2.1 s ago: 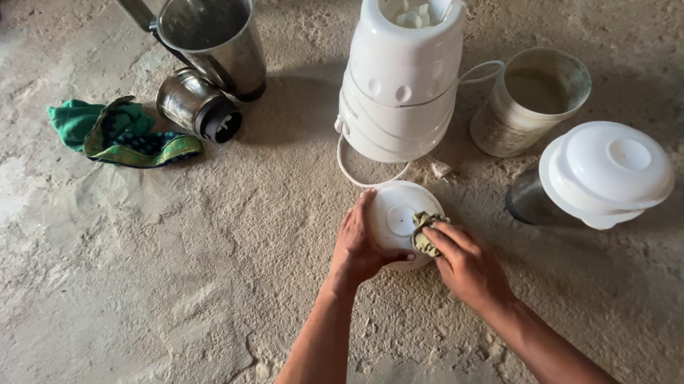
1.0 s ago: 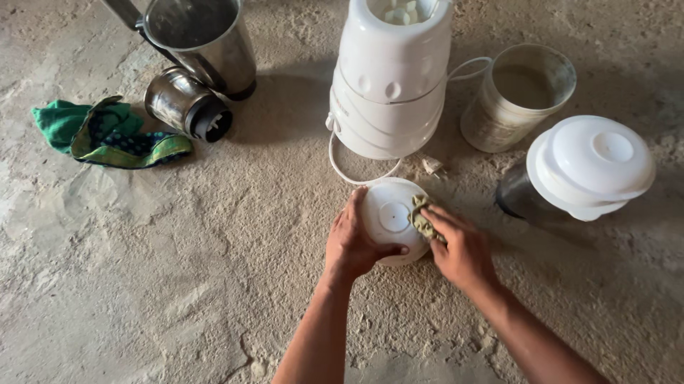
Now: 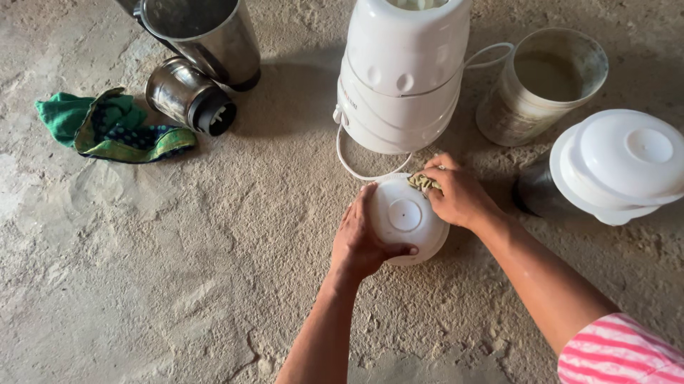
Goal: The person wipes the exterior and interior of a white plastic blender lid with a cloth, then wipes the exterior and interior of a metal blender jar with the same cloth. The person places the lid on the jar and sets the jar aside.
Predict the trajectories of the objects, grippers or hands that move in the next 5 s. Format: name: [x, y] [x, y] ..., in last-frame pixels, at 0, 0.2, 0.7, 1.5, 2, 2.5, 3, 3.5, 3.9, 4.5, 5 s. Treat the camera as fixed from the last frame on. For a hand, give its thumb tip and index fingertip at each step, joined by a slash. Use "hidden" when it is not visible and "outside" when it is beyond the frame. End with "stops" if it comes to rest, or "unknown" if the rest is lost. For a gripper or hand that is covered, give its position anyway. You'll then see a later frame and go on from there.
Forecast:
olive green cloth: [422, 182] [434, 189] [453, 222] [414, 175] [417, 215] [408, 188] [372, 217] [420, 192] [409, 193] [386, 201] [433, 213]
left hand: [418, 255]/[368, 184] [418, 255]/[367, 183] [418, 256]/[369, 185] [418, 255]/[369, 185] [417, 253]/[361, 185] [418, 256]/[361, 188] [409, 244]/[353, 188] [417, 254]/[350, 200] stops
right hand: [434, 193]/[424, 179] [436, 195]/[437, 179] [448, 226]/[455, 217] [409, 181]/[415, 170] [413, 226]/[409, 214] [406, 190]/[405, 177] [371, 213]/[364, 201] [417, 197]/[423, 185] [405, 198]/[411, 191] [380, 203]/[379, 193] [430, 202]/[440, 196]

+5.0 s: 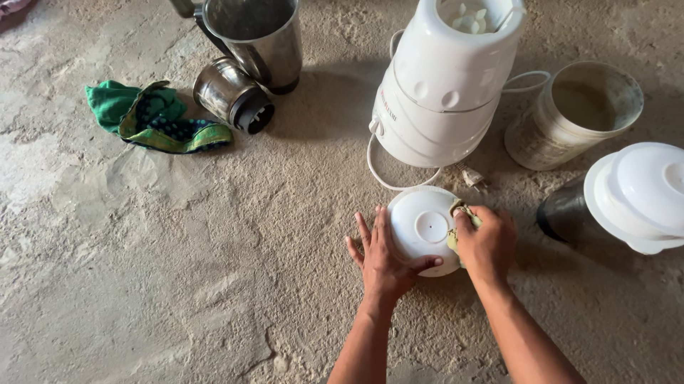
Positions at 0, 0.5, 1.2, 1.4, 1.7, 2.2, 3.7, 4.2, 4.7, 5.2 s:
olive green cloth: [461, 225] [405, 202] [455, 219] [459, 225] [424, 190] [419, 191] [457, 216] [429, 198] [440, 215] [433, 203]
left hand: [444, 267]/[380, 209] [441, 266]/[380, 212] [444, 263]/[382, 208] [444, 265]/[382, 210] [441, 266]/[381, 211] [442, 264]/[381, 212] [438, 235]/[391, 195] [440, 235]/[392, 196] [444, 237]/[388, 199] [437, 254]/[392, 199]
right hand: [458, 214]/[469, 210] [403, 203]/[399, 197] [451, 194]/[455, 201] [460, 198]/[467, 200] [415, 192]/[416, 187] [412, 195]/[418, 184] [467, 227]/[463, 204] [433, 195]/[424, 182] [454, 236]/[445, 208] [439, 208]/[432, 187]

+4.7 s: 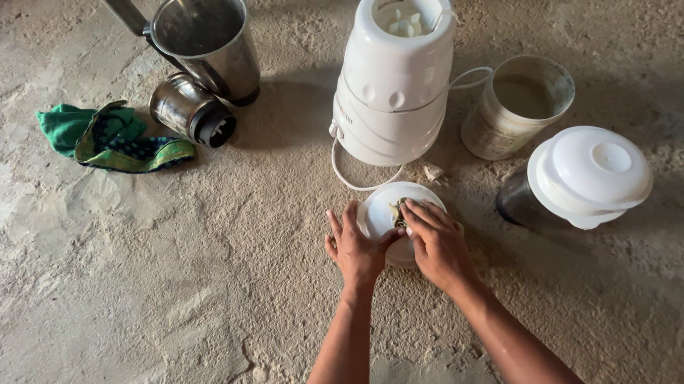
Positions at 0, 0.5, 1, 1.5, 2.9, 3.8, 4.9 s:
white plastic blender lid: [401, 224] [398, 223] [399, 224] [405, 225] [407, 225] [406, 225] [415, 223]
olive green cloth: [401, 213] [394, 203] [389, 207] [397, 226] [427, 234] [410, 235] [414, 235]
left hand: [406, 234]/[352, 203] [402, 251]/[356, 203] [400, 262]/[360, 204] [401, 263]/[361, 204] [399, 264]/[365, 202] [393, 262]/[355, 206] [391, 245]/[380, 236]
right hand: [415, 233]/[404, 206] [400, 207]/[393, 188] [394, 211]/[384, 193] [393, 242]/[390, 232] [416, 234]/[416, 222] [397, 243]/[396, 234] [401, 195]/[411, 185]

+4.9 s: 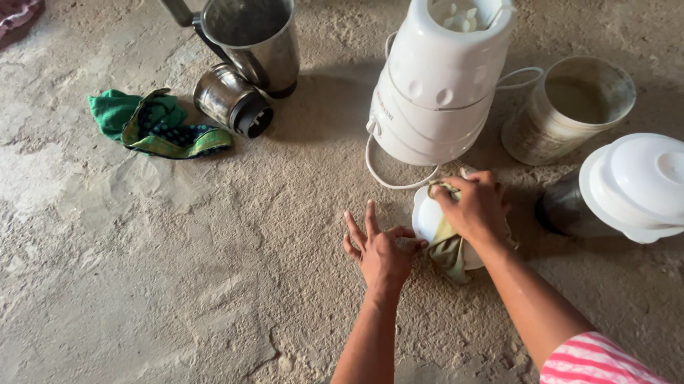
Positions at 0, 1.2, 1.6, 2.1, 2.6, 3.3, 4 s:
white plastic blender lid: [453, 224] [437, 238] stops
olive green cloth: [448, 237] [466, 213] [486, 212] [488, 214] [505, 207] [467, 227] [457, 200]
left hand: [424, 245]/[413, 235] [445, 209]/[427, 194] [487, 261]/[453, 168] [478, 231]/[473, 210] [444, 220]/[418, 186] [437, 252]/[400, 204] [438, 248]/[390, 213]
right hand: [437, 194]/[447, 185] [486, 201]/[489, 200] [501, 198]/[489, 184] [512, 198]/[490, 185] [515, 200]/[535, 171] [464, 244]/[461, 222] [458, 206]/[450, 189]

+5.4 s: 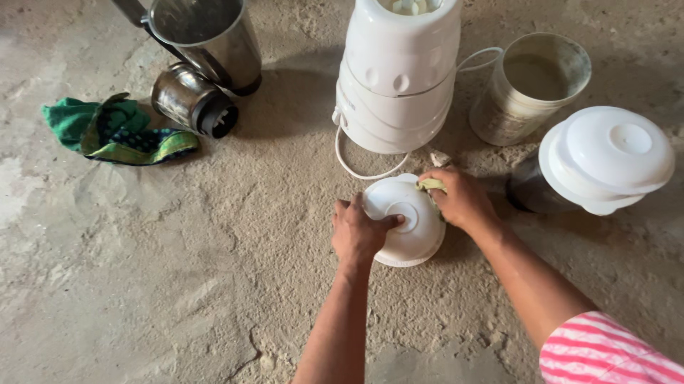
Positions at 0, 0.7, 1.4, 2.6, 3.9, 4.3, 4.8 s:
olive green cloth: [433, 187] [458, 224] [416, 195] [387, 185] [397, 174] [439, 217] [453, 222]
left hand: [406, 224]/[360, 195] [405, 223]/[360, 195] [406, 226]/[362, 197] [400, 225]/[328, 200] [402, 223]/[359, 215] [401, 221]/[356, 210] [395, 221]/[332, 195]
right hand: [431, 191]/[422, 178] [453, 216]/[444, 204] [417, 206]/[408, 187] [375, 188]/[377, 182] [386, 178]/[387, 175] [427, 188]/[432, 185] [439, 195]/[440, 193]

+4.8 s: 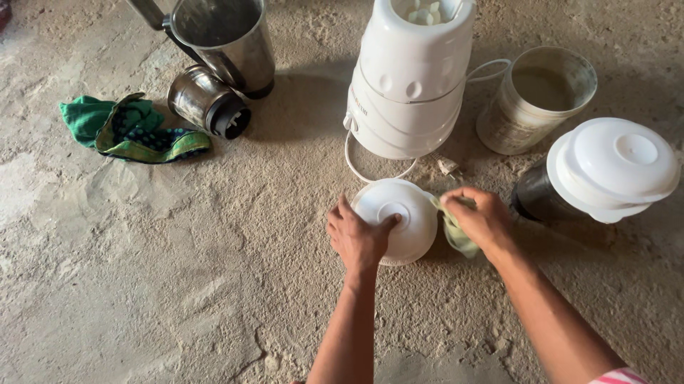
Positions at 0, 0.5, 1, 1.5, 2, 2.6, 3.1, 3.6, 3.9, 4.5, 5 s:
olive green cloth: [457, 226] [428, 201] [394, 180] [426, 205] [405, 181] [421, 193] [446, 223] [415, 204] [403, 191] [417, 196] [420, 191]
left hand: [400, 224]/[339, 197] [398, 224]/[348, 212] [397, 221]/[348, 210] [396, 221]/[347, 212] [397, 221]/[346, 209] [398, 220]/[348, 209] [400, 218]/[354, 183] [395, 226]/[364, 187] [395, 225]/[365, 185] [396, 226]/[359, 187] [397, 229]/[360, 189]
right hand: [444, 200]/[444, 198] [423, 196]/[419, 186] [394, 185]/[388, 179] [426, 210]/[429, 195] [401, 190]/[396, 178] [415, 198]/[418, 188] [445, 190]/[451, 184] [412, 213]/[417, 189] [395, 193]/[393, 179] [414, 204]/[423, 188] [403, 191]/[405, 177]

